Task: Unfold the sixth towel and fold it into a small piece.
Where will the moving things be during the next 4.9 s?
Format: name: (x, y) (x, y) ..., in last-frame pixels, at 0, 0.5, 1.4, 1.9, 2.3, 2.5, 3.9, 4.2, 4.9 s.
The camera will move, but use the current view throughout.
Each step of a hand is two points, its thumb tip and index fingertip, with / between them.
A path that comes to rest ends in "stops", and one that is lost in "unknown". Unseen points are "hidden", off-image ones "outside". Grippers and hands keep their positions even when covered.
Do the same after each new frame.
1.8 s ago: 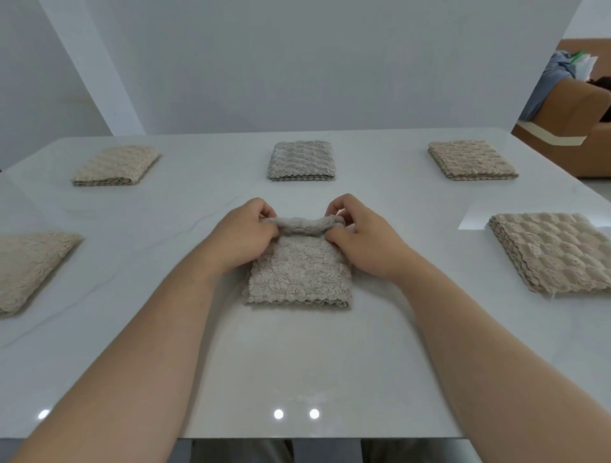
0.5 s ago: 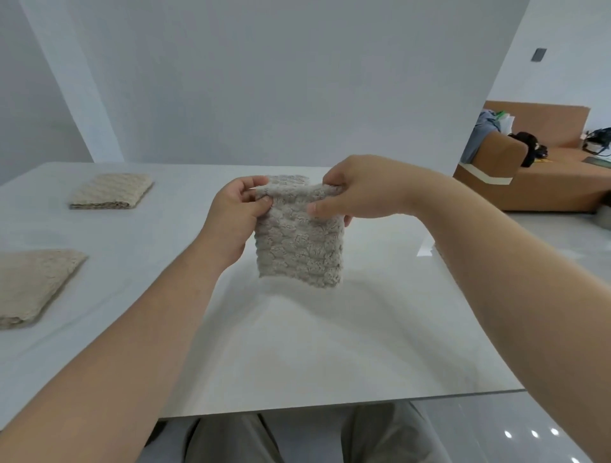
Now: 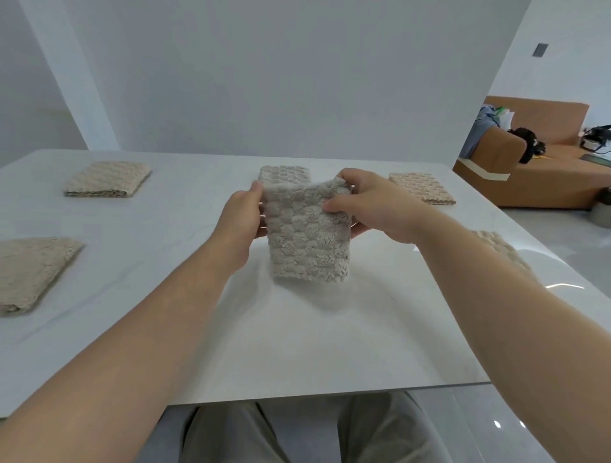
gray textured towel: (307, 232) (312, 237) (297, 239) (300, 231) (300, 233) (300, 231) (310, 234) (310, 236) (310, 240)
left hand: (262, 183)/(281, 198) (299, 221)/(291, 210) (276, 216)/(263, 228) (304, 289)/(299, 261) (286, 271)/(295, 261) (283, 261)/(293, 255) (325, 254)/(306, 260) (275, 232)/(276, 231) (309, 282)/(299, 245)
right hand: (326, 207)/(326, 200) (330, 209)/(328, 204) (317, 226)/(327, 216) (334, 287)/(329, 253) (332, 259)/(331, 262) (322, 271)/(331, 259) (347, 284)/(345, 275) (337, 223)/(336, 222) (327, 261)/(325, 239)

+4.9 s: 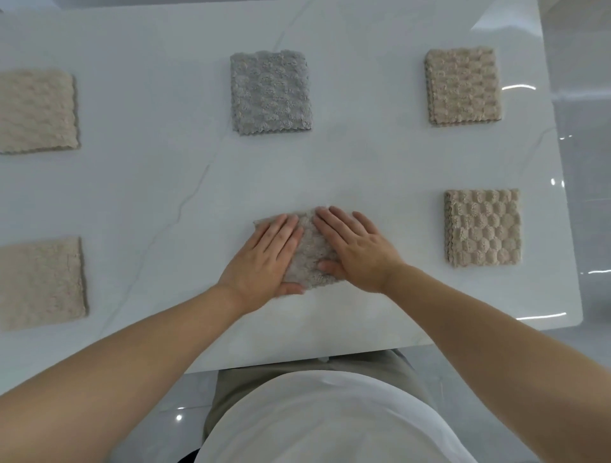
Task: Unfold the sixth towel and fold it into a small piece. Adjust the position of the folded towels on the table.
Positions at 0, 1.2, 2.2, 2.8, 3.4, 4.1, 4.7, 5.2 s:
gray textured towel: (302, 252) (287, 259) (283, 241) (290, 241) (298, 243) stops
left hand: (302, 283)/(292, 228) (249, 226)/(252, 224) (287, 268)/(276, 254) (298, 269)/(280, 203) (456, 227)/(452, 216) (454, 199)/(453, 199) (460, 254)/(468, 256) (487, 243)/(469, 197)
right hand: (319, 261)/(320, 217) (320, 224)/(319, 220) (315, 270)/(325, 258) (306, 262)/(311, 207) (499, 211)/(496, 197) (513, 188)/(507, 191) (514, 256)/(512, 251) (507, 238)/(501, 196)

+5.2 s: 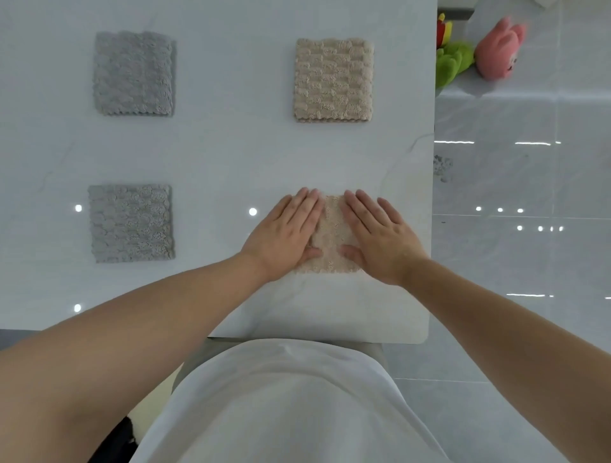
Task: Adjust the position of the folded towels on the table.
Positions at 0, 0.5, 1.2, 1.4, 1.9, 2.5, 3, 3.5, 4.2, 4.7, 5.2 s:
left hand: (321, 247)/(312, 198) (321, 256)/(308, 194) (163, 222)/(146, 194) (165, 229)/(147, 200) (155, 215)/(142, 191) (299, 126)/(304, 118) (319, 96)/(301, 107) (300, 40)/(304, 51) (324, 80)/(314, 47) (197, 107)/(200, 82) (100, 106)/(110, 94)
right hand: (343, 245)/(349, 201) (337, 263)/(346, 199) (301, 237)/(312, 206) (302, 238)/(313, 207) (300, 236)/(314, 205) (364, 133)/(353, 111) (350, 103)/(353, 109) (365, 42)/(370, 47) (344, 73)/(360, 47) (247, 83)/(257, 54) (155, 103)/(149, 77)

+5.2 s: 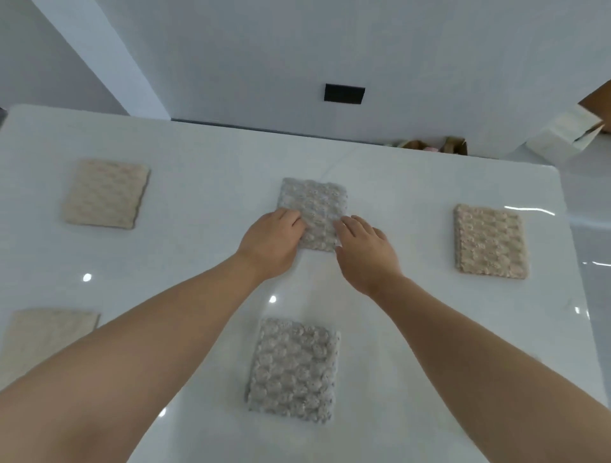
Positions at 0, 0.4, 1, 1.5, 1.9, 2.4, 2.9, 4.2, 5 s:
light beige towel: (43, 344) (43, 344) (43, 344) (43, 344) (43, 344) (43, 344) (43, 344) (76, 349) (96, 345)
left hand: (286, 242)/(294, 231) (282, 229)/(294, 226) (297, 225)/(289, 228) (278, 191)/(290, 183) (286, 186)/(290, 175) (298, 234)/(300, 184) (276, 253)/(269, 218) outside (23, 310)/(37, 308)
right hand: (344, 247)/(338, 223) (335, 250)/(329, 242) (320, 227)/(331, 230) (344, 198)/(341, 189) (338, 189)/(346, 174) (315, 233)/(333, 187) (288, 240)/(301, 212) (48, 354)/(75, 329) (72, 329)/(93, 308)

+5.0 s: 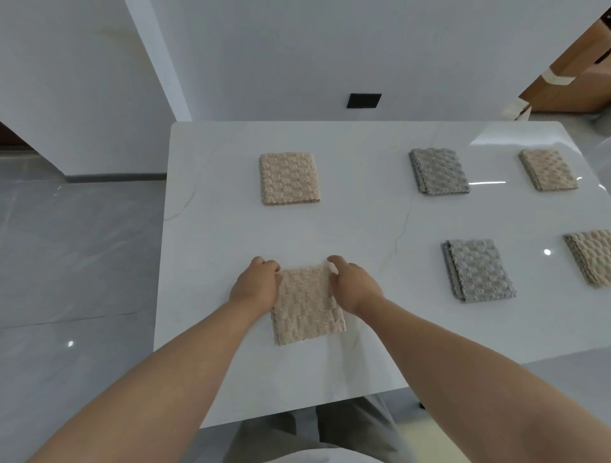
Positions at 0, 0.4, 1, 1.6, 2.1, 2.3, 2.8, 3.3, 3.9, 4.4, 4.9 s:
light beige towel: (307, 304) (307, 303) (310, 283) (308, 274) (307, 272) (302, 265) stops
left hand: (279, 271)/(277, 272) (270, 278)/(277, 279) (277, 263)/(274, 257) (295, 283)/(291, 263) (324, 307)/(312, 303) (387, 273)/(386, 278) (453, 277)/(460, 277) (457, 287)/(459, 277) (457, 253)/(452, 263) (477, 275)/(466, 253) (412, 238)/(414, 233)
right hand: (334, 270)/(329, 259) (335, 269)/(337, 273) (334, 259)/(339, 271) (333, 280)/(336, 278) (355, 300)/(344, 286) (419, 295)/(418, 283) (464, 300)/(472, 295) (476, 288)/(475, 290) (466, 298)/(460, 296) (489, 271)/(492, 250) (457, 236)/(452, 225)

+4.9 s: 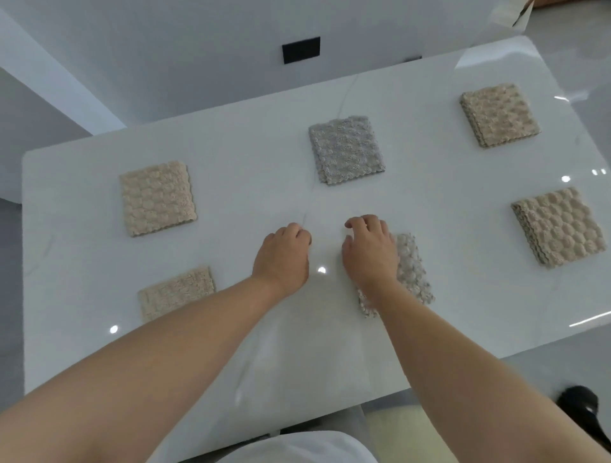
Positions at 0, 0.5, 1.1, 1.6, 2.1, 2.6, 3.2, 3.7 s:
left hand: (298, 252)/(304, 243) (316, 177)/(315, 174) (318, 169)/(323, 173) (319, 158)/(316, 140) (332, 161)/(318, 140) (286, 181)/(291, 164) (140, 232)/(147, 222) (118, 239)/(126, 236)
right hand: (354, 240)/(351, 224) (342, 175)/(339, 174) (337, 187)/(335, 187) (357, 158)/(362, 138) (340, 168)/(351, 136) (331, 167)/(335, 166) (208, 216)/(204, 210) (184, 217)/(176, 212)

